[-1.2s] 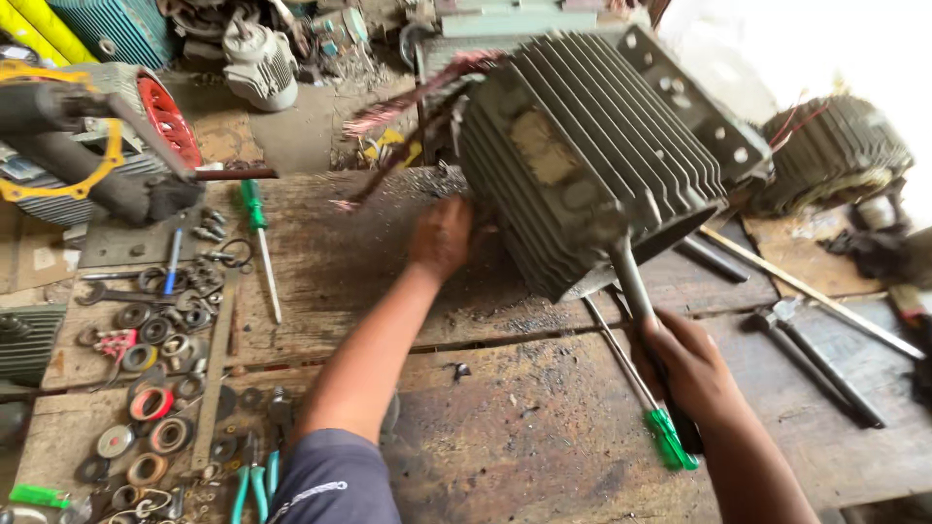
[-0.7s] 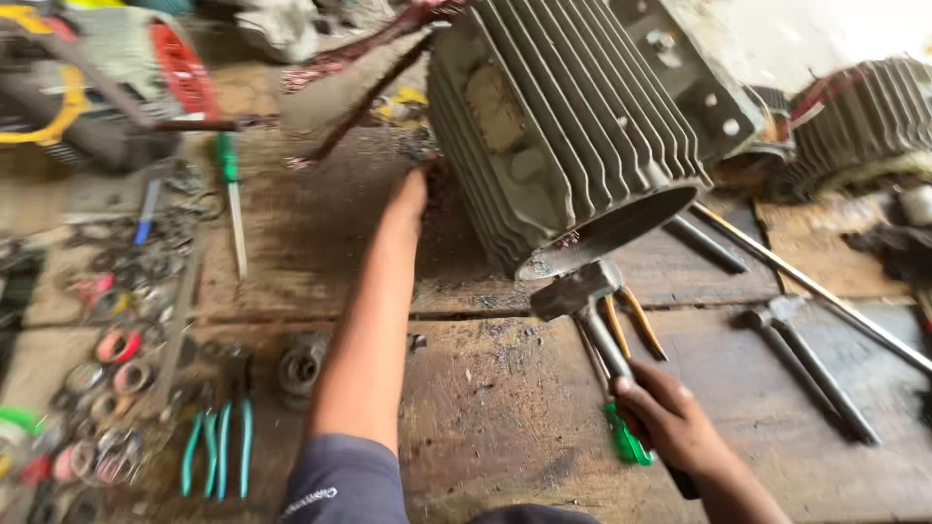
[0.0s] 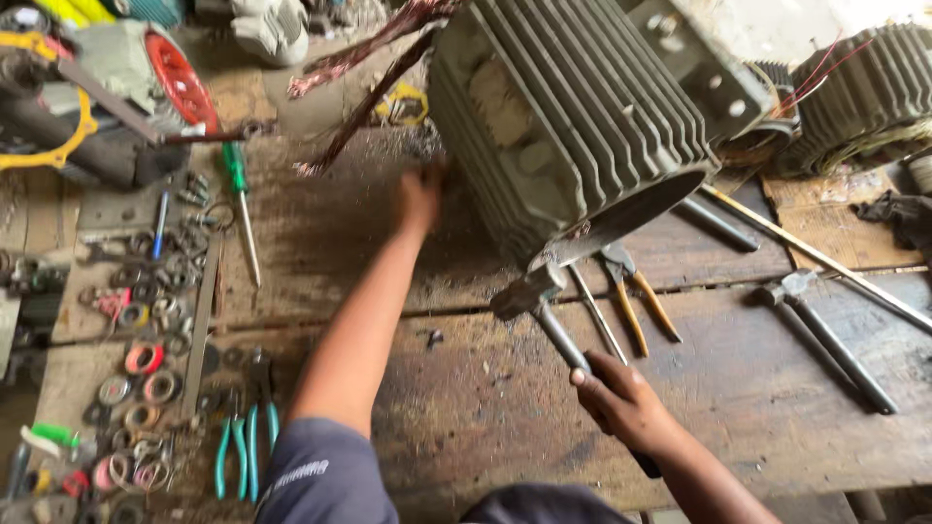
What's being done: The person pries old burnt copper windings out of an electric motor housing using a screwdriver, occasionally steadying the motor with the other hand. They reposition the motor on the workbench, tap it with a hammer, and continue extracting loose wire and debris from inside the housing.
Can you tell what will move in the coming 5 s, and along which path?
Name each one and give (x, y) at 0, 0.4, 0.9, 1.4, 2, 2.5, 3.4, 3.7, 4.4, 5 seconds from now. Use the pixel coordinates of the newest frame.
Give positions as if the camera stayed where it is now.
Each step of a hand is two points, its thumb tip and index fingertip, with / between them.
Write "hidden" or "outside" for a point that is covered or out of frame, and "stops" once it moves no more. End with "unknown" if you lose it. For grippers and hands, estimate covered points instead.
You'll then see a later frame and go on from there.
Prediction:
steel-handled hammer: (565, 346) (546, 349) (582, 393) (499, 380) (502, 350) (495, 355) (495, 114) (476, 96) (460, 81) (486, 227)
left hand: (444, 152)/(441, 169) (436, 170)/(423, 152) (456, 184)/(441, 168) (436, 146)/(429, 160) (425, 173)/(424, 172) (455, 185)/(428, 171) (462, 175)/(451, 162) (453, 157)/(449, 166) (429, 157)/(429, 144) (441, 178)/(447, 168)
right hand: (572, 371)/(583, 389) (552, 379)/(567, 397) (587, 423)/(601, 438) (510, 415)/(516, 414) (492, 377)/(500, 381) (483, 372)/(490, 381) (499, 140)/(504, 108) (488, 146)/(497, 109) (471, 124)/(480, 90) (483, 261)/(493, 224)

